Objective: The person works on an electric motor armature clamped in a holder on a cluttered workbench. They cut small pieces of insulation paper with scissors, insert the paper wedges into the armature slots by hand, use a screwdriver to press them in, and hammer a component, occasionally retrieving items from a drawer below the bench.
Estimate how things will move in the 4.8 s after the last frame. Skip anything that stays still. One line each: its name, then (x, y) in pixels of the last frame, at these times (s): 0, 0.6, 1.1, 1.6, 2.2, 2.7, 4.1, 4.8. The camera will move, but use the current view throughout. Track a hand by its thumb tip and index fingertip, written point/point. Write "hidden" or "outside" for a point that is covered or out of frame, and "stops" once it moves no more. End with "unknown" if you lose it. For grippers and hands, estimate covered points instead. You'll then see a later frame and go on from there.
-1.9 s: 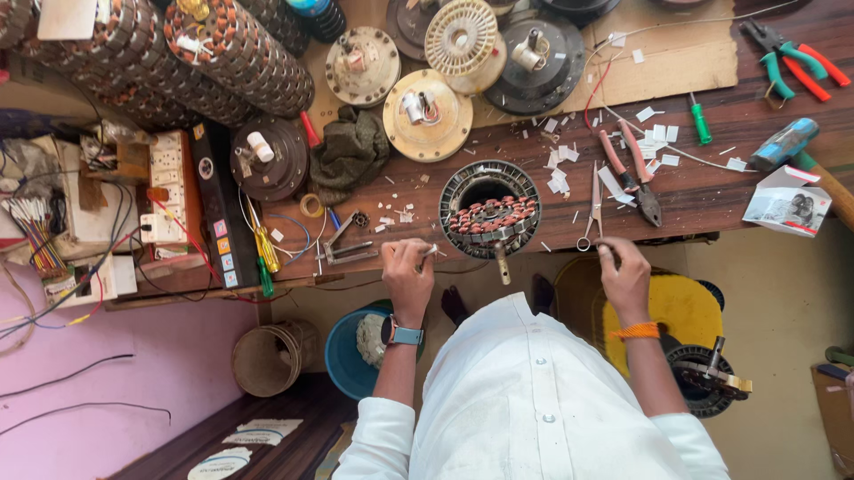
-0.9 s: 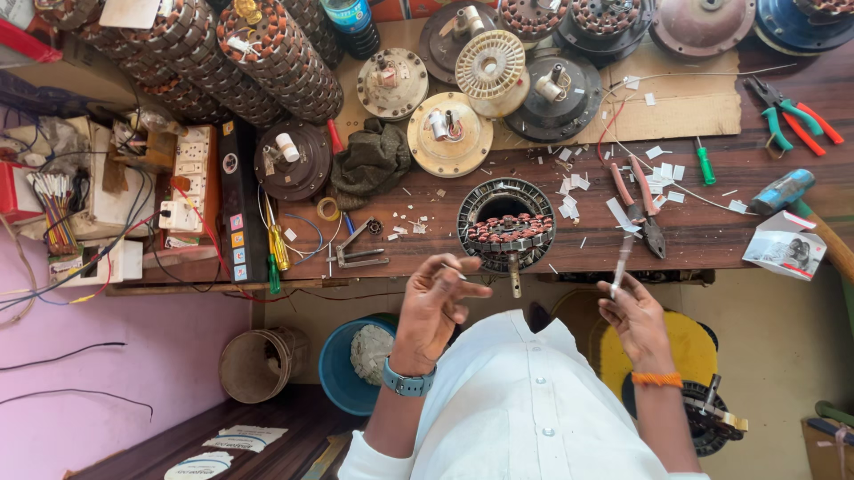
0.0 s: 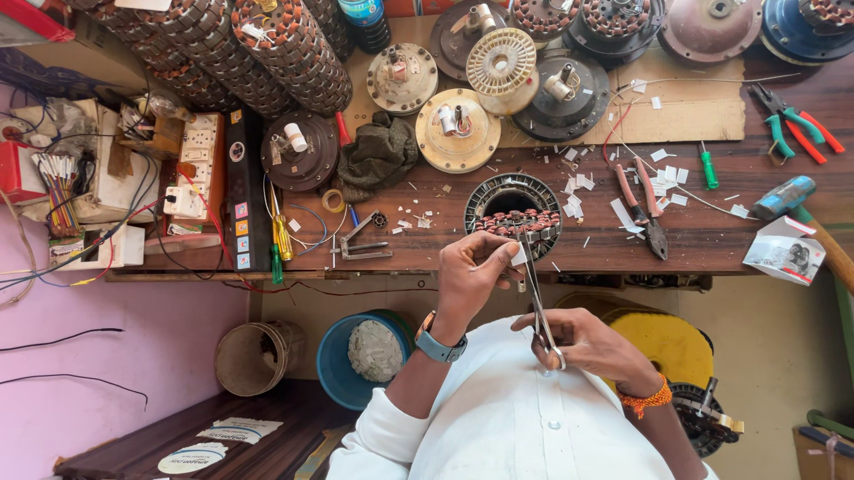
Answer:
steel scissors: (538, 307) (542, 299) (628, 260) (584, 277) (603, 267) (542, 297) (526, 281) (519, 287)
small white insulation paper piece: (518, 256) (515, 250) (529, 297) (532, 295) (559, 296) (518, 238) (494, 224) (485, 232)
left hand: (514, 244)/(515, 247) (511, 241)/(513, 242) (533, 297)/(527, 274) (540, 301)/(537, 291) (543, 297)/(557, 290) (514, 230)/(514, 225) (483, 227)/(480, 208) (476, 231)/(479, 225)
right hand: (537, 359)/(513, 333) (553, 359)/(538, 343) (566, 298)/(562, 266) (538, 305)/(540, 286) (550, 293)/(551, 266) (542, 353)/(516, 317) (532, 355)/(510, 310) (528, 353)/(519, 332)

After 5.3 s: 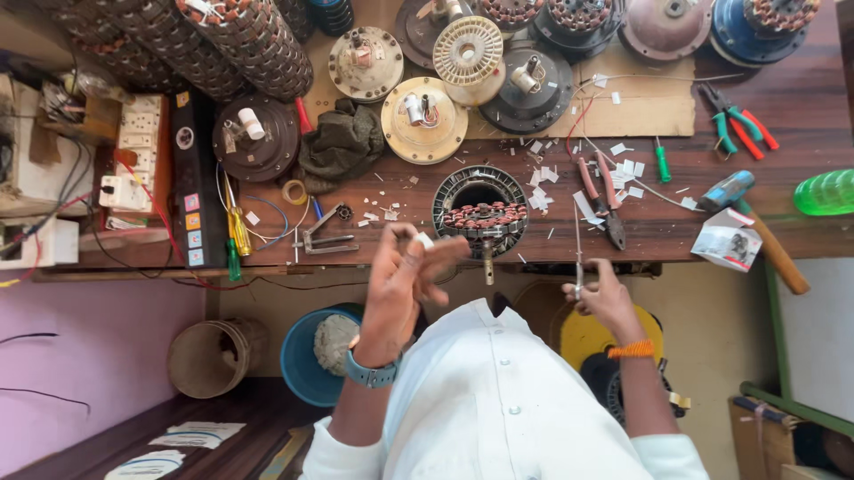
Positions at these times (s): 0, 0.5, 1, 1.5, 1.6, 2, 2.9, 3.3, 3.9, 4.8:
steel scissors: (579, 259) (582, 224) stops
small white insulation paper piece: (423, 241) (462, 278) (474, 284) (472, 276) (467, 275) (474, 263) (488, 253) (495, 274) (488, 256) (506, 289)
left hand: (421, 239)/(425, 239) (455, 278)/(451, 277) (468, 281)/(471, 279) (467, 273)/(470, 271) (463, 273)/(465, 270) (468, 266)/(467, 257) (481, 260)/(484, 249) (492, 271)/(489, 272) (486, 263)/(484, 256) (507, 297)/(506, 281)
right hand: (569, 289)/(586, 268) (559, 250)/(549, 236) (480, 291)/(484, 278) (477, 284)/(479, 273) (476, 283)/(477, 271) (480, 263)/(480, 257) (494, 259)/(495, 247) (501, 280)/(505, 268) (495, 256)/(487, 250) (517, 280)/(509, 279)

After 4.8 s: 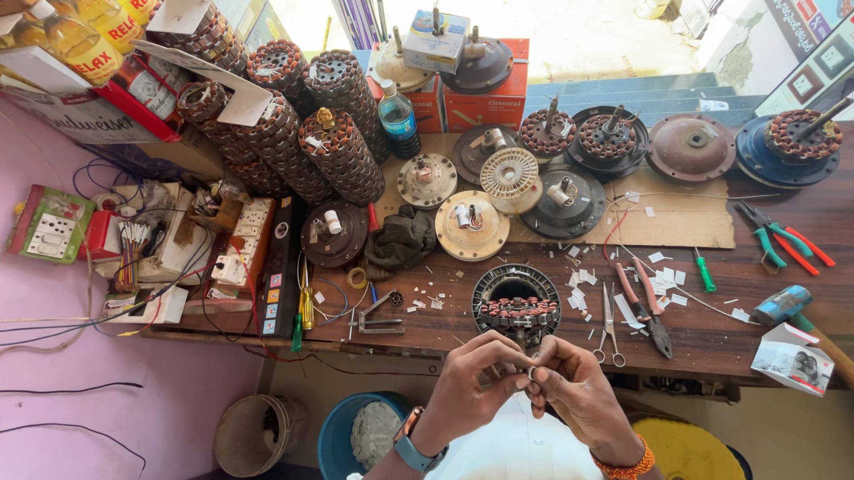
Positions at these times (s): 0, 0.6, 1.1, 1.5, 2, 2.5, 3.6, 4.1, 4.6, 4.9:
small white insulation paper piece: (531, 373) (566, 367) (601, 345) (542, 302) (536, 294) (533, 296) (536, 303) (541, 311) (545, 318) (546, 319)
left hand: (529, 379)/(528, 363) (536, 386)/(531, 334) (521, 327)/(522, 283) (534, 321)/(536, 273) (529, 310)/(535, 282) (528, 309)/(531, 283) (533, 318)/(533, 298) (536, 322)/(539, 301) (541, 332)/(542, 303) (534, 334)/(541, 306)
right hand: (543, 367)/(538, 367) (577, 373)/(568, 366) (606, 345)/(607, 339) (552, 306)/(552, 300) (545, 300)/(543, 293) (540, 302)/(542, 294) (545, 313)/(545, 307) (552, 324)/(547, 316) (555, 331)/(544, 323) (555, 330)/(544, 324)

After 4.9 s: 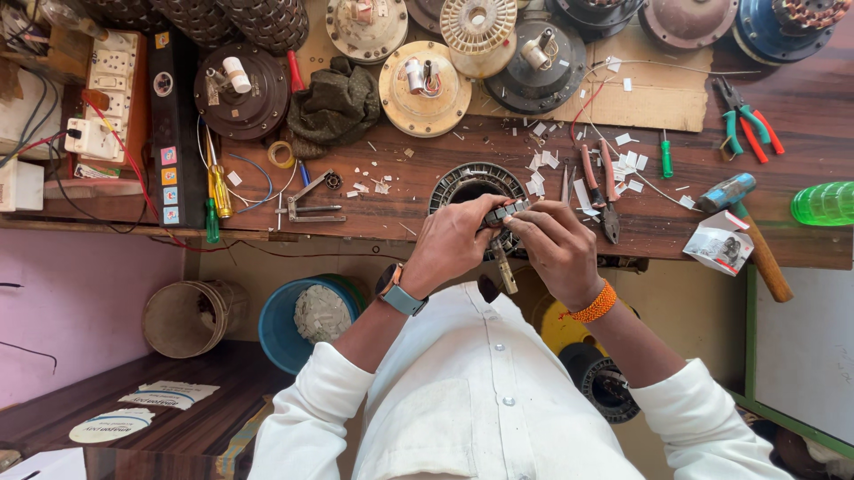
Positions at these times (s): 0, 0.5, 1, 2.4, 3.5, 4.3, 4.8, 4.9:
copper-wound motor armature with shaft: (496, 216) (482, 217) (477, 224) (481, 220) stops
green-handled screwdriver: (666, 156) (666, 156) (666, 156) (666, 156) (660, 153) (622, 191) (566, 219) (563, 222)
left hand: (497, 228)/(508, 198) (479, 234)/(501, 204) (488, 242)/(483, 202) (484, 249)/(494, 224) (492, 235)/(488, 213) (510, 228)/(504, 205) (506, 237)/(505, 204) (506, 236)/(505, 203)
right hand: (520, 225)/(510, 218) (490, 233)/(494, 224) (491, 239)/(495, 208) (540, 253)/(536, 241) (651, 166)/(668, 162) (632, 191)/(628, 179) (550, 221)/(583, 195) (550, 223)/(585, 189)

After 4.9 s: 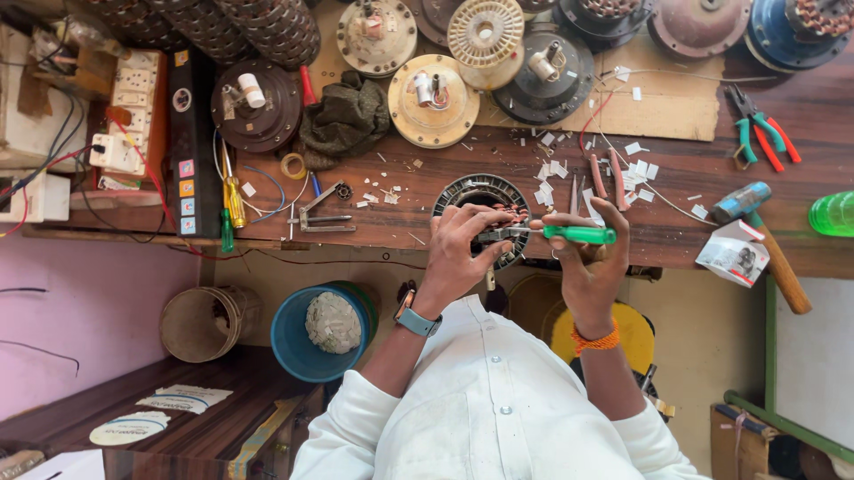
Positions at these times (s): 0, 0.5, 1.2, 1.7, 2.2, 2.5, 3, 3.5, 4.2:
copper-wound motor armature with shaft: (490, 231) (487, 232) (489, 230) (490, 227) (489, 224) (490, 224) (489, 224) (490, 225) (485, 210)
green-handled screwdriver: (570, 235) (550, 234) (571, 219) (564, 253) (555, 263) (558, 258) (569, 249) (624, 226) (683, 209)
left hand: (513, 248)/(512, 215) (510, 246)/(513, 216) (510, 250)/(513, 215) (513, 246)/(510, 215) (508, 240)/(511, 214) (510, 238)/(510, 213) (514, 237)/(510, 212) (478, 239)/(481, 214) (442, 223)/(428, 192)
right hand: (557, 236)/(591, 202) (544, 237)/(552, 213) (559, 220)/(563, 206) (545, 250)/(556, 238) (532, 255)/(533, 244) (535, 255)/(533, 239) (546, 250)/(542, 237) (623, 227)/(610, 222) (634, 229)/(626, 223)

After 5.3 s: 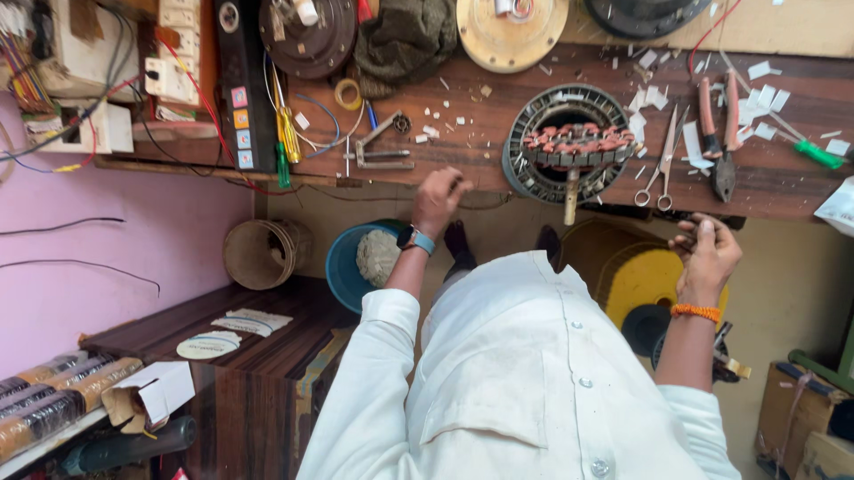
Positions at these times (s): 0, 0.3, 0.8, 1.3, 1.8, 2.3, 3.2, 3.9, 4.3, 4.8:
left hand: (465, 182)/(457, 177) (436, 178)/(430, 185) (438, 205)/(434, 207) (466, 253)/(464, 243) (430, 286)/(424, 283) (517, 231)/(517, 228) (750, 178)/(772, 172) (707, 128)/(719, 133) unknown
right hand: (708, 221)/(697, 217) (688, 237)/(678, 233) (634, 291)/(627, 287) (665, 209)/(656, 203) (691, 219)/(683, 212) (820, 237)/(821, 229) (767, 213)/(775, 209) (804, 140)/(828, 139) (756, 124)/(774, 117) (794, 129)/(804, 128)

